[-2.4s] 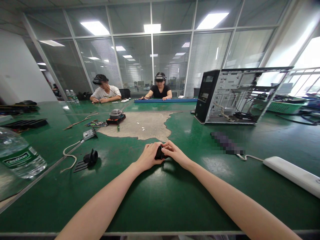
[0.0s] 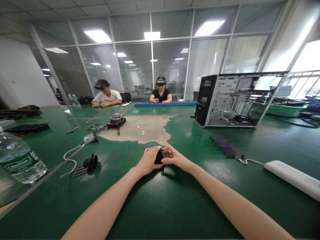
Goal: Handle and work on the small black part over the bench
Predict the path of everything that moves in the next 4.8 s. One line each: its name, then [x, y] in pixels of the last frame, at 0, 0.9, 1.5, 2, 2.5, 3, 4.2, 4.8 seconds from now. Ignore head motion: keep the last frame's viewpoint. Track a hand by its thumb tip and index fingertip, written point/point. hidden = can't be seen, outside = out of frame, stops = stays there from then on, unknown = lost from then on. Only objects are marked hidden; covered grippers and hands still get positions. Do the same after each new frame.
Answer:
left hand: [163, 164]/[164, 151] [163, 165]/[163, 150] [163, 165]/[162, 150] [163, 164]/[162, 150] [163, 165]/[162, 150] [163, 164]/[163, 150] [167, 165]/[163, 146] [163, 161]/[164, 144]
right hand: [162, 161]/[163, 153] [161, 157]/[162, 152] [161, 159]/[163, 152] [161, 160]/[163, 153] [161, 158]/[163, 153] [161, 158]/[162, 153] [164, 152]/[165, 152] [161, 156]/[163, 147]

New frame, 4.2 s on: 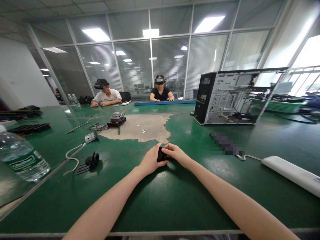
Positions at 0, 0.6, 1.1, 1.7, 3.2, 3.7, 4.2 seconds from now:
left hand: [167, 162]/[163, 144] [163, 158]/[164, 142] [156, 149]/[160, 142] [158, 145]/[160, 148] [156, 141]/[159, 147] stops
right hand: [163, 149]/[165, 150] [161, 153]/[163, 145] [161, 156]/[161, 145] [161, 156]/[162, 150] [160, 152]/[161, 148] stops

